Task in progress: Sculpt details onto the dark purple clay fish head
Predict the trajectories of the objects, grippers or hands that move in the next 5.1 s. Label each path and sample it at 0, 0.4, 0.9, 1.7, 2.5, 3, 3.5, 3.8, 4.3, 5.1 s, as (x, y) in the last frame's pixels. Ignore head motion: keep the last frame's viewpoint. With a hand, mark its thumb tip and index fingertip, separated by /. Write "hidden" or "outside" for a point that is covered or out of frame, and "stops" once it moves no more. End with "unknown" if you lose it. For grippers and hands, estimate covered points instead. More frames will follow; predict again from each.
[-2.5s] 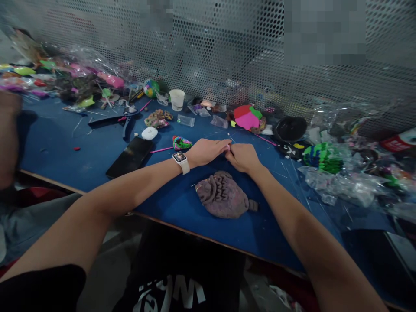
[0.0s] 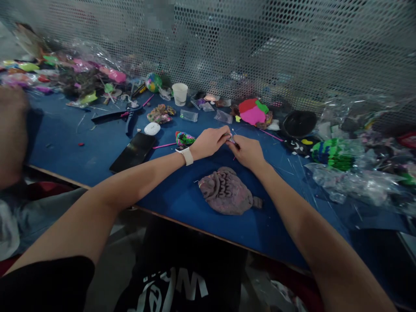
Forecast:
left hand: (228, 135)/(227, 138) (229, 136)/(229, 136) (228, 136)/(226, 137) (230, 139)/(230, 139) (227, 135)/(231, 135) (223, 143)/(235, 134) (227, 138)/(230, 137) (227, 136)/(224, 141) (226, 133)/(225, 138) (227, 141)/(229, 131)
right hand: (226, 142)/(231, 147) (233, 134)/(239, 143) (233, 135)/(237, 141) (230, 136)/(235, 142) (236, 131)/(240, 140) (229, 140)/(234, 144) (227, 144)/(233, 142) (225, 140)/(230, 138) (232, 133)/(234, 139) (229, 142)/(224, 137)

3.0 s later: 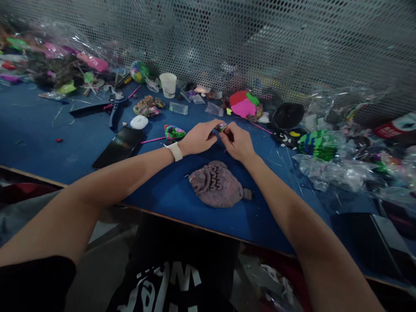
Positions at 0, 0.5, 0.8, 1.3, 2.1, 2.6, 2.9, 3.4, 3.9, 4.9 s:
left hand: (213, 136)/(225, 127) (217, 131)/(221, 130) (217, 129)/(215, 134) (217, 126)/(216, 131) (217, 134)/(219, 124) (219, 127)/(215, 134) (217, 128)/(217, 130) (216, 132)/(224, 125) (217, 137)/(226, 126) (218, 130)/(222, 126)
right hand: (219, 133)/(224, 137) (217, 137)/(223, 135) (216, 133)/(221, 132) (223, 126)/(225, 132) (220, 135)/(214, 130) (217, 132)/(219, 133) (222, 129)/(223, 135) (231, 123)/(231, 130) (219, 137)/(218, 137) (223, 128)/(223, 131)

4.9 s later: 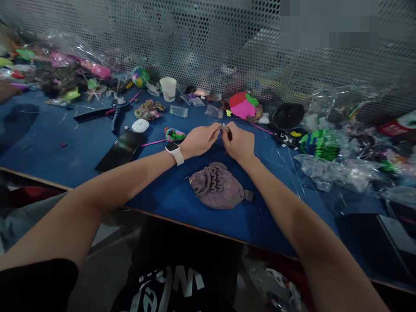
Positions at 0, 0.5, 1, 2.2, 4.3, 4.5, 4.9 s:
left hand: (217, 132)/(222, 128) (215, 135)/(224, 122) (216, 135)/(215, 133) (212, 133)/(215, 133) (42, 38)/outside unknown
right hand: (222, 130)/(223, 133) (223, 128)/(227, 132) (217, 136)/(221, 134) (219, 133)/(215, 122) (215, 135)/(220, 126) (220, 134)/(220, 130) (218, 128)/(223, 139)

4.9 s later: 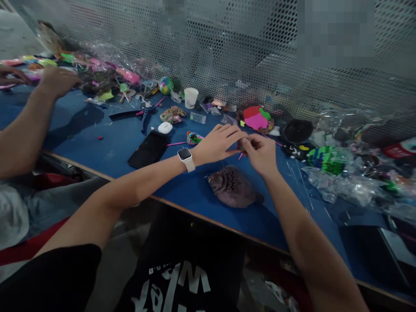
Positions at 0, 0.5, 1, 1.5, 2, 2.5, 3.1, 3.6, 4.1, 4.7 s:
small marbled green clay lump: (243, 143) (235, 150) (235, 146) (236, 147) (241, 153) (241, 146) (235, 149) (242, 146) (237, 145) (238, 151)
left hand: (236, 148)/(245, 136) (234, 153)/(235, 147) (236, 145)/(229, 149) (236, 142)/(225, 151) (241, 159)/(230, 159) (238, 146)/(230, 152) (234, 146)/(228, 152) (240, 153)/(238, 138) (237, 147)/(237, 144) (236, 161)/(235, 148)
right hand: (239, 136)/(240, 146) (233, 149)/(232, 154) (236, 145)/(235, 149) (231, 152)/(231, 139) (237, 147)/(243, 161) (244, 143)/(238, 145) (237, 148)/(233, 146) (243, 140)/(242, 144) (237, 144)/(233, 147) (234, 146)/(237, 157)

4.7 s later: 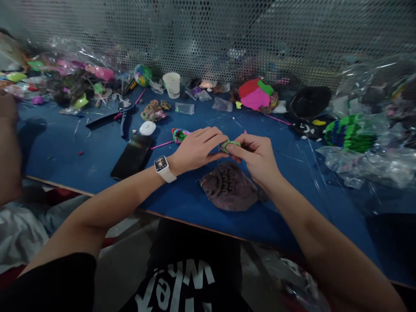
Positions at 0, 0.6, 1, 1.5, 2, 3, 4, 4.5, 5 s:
left hand: (229, 158)/(227, 142) (229, 155)/(222, 159) (230, 155)/(228, 153) (228, 148)/(222, 148) (230, 154)/(229, 144) (226, 145)/(233, 144) (228, 141)/(221, 143) (233, 145)/(222, 148) (234, 148)/(224, 149)
right hand: (221, 144)/(230, 154) (231, 145)/(234, 156) (238, 135)/(240, 143) (224, 152)/(218, 138) (230, 153)/(220, 149) (245, 134)/(244, 132) (233, 142)/(232, 139) (224, 141)/(227, 147) (228, 144)/(229, 149)

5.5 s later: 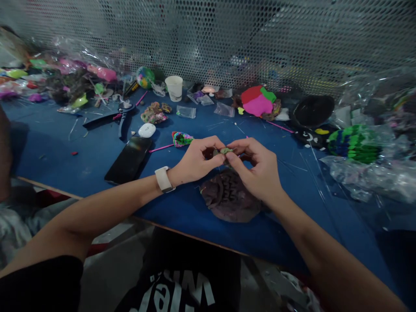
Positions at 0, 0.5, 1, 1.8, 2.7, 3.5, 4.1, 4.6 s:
small marbled green clay lump: (224, 153) (228, 151) (229, 151) (230, 149) (233, 151) (229, 146) (241, 153) (229, 150)
left hand: (228, 156)/(223, 159) (238, 155)/(225, 157) (232, 156)/(221, 160) (237, 154)/(227, 152) (237, 152)/(227, 152) (232, 149)/(234, 139) (236, 152)/(233, 148) (228, 151)/(240, 142)
right hand: (224, 152)/(226, 153) (228, 147)/(232, 148) (227, 151)/(237, 143) (226, 149)/(236, 148) (221, 160)/(230, 144) (235, 147)/(228, 146) (230, 154)/(231, 146) (228, 152)/(228, 155)

